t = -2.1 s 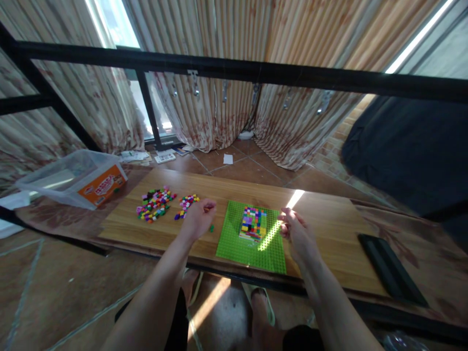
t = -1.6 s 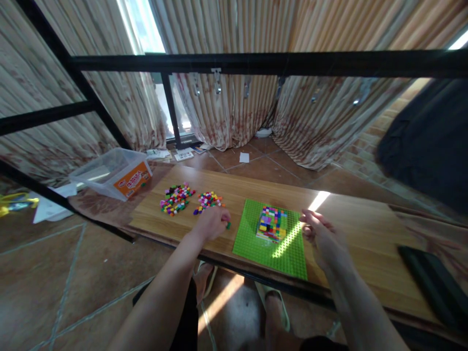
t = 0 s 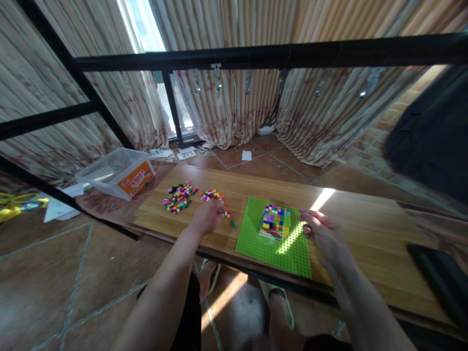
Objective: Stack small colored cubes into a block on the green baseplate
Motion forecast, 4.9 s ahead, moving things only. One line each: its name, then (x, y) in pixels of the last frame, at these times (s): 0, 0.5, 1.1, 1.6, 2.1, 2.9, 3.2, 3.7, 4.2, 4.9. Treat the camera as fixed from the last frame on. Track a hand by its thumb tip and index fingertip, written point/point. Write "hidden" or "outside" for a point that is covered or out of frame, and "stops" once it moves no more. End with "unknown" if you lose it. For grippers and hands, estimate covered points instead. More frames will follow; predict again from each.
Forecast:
small yellow cube: hidden hidden hidden (274, 208) (279, 210) (278, 222) (277, 222) hidden hidden hidden
left hand: (222, 216)/(226, 217) (229, 215)/(230, 219) (272, 220)/(270, 221) (276, 211)/(274, 213) (279, 210)/(276, 214) (264, 211)/(265, 214) (265, 213)/(267, 215) (266, 215)/(270, 215) (268, 216)/(270, 217) (278, 222)/(281, 223)
right hand: (301, 213)/(299, 212) (301, 213)/(299, 213) (269, 218)/(267, 214) (278, 213)/(273, 208) (284, 212)/(282, 211) (280, 221)/(278, 223) (281, 221)/(278, 223) (281, 221)/(279, 222) (284, 223)/(279, 225) (296, 221)/(288, 218)

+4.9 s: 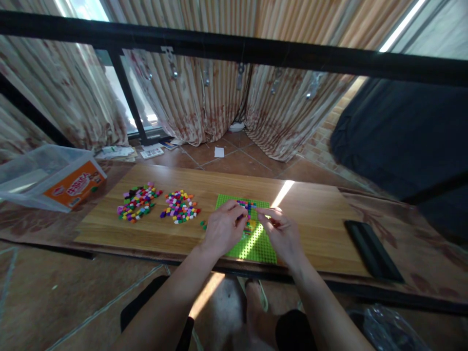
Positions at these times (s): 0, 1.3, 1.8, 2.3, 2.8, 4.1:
left hand: (245, 218)/(248, 219) (249, 210)/(249, 211) (243, 207)/(245, 212) (239, 212)/(243, 215) (241, 218)/(246, 221) (199, 215)/(206, 216)
right hand: (261, 216)/(254, 213) (250, 217)/(247, 211) (251, 216)/(246, 213) (248, 217)/(243, 217) (251, 221)/(245, 216) (263, 216)/(257, 212)

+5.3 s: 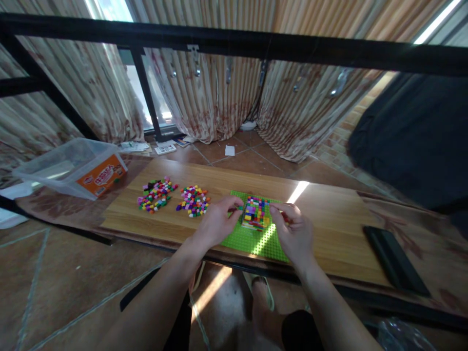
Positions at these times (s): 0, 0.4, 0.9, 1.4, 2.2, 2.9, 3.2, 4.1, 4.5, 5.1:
small green cube: (240, 208) (254, 210) hidden hidden hidden hidden hidden hidden hidden hidden
small green cube: (218, 222) (218, 222) (218, 222) (218, 222) (218, 222) (218, 222) (218, 222) (218, 222) (218, 222) (238, 205)
left hand: (239, 211)/(244, 209) (252, 213)/(259, 214) (256, 212)/(263, 211) (257, 213)/(262, 218) (254, 213)/(264, 205) (254, 214)/(263, 207) (255, 214)/(263, 207) (231, 203)/(236, 193) (213, 223)/(218, 219) (237, 208)/(240, 208)

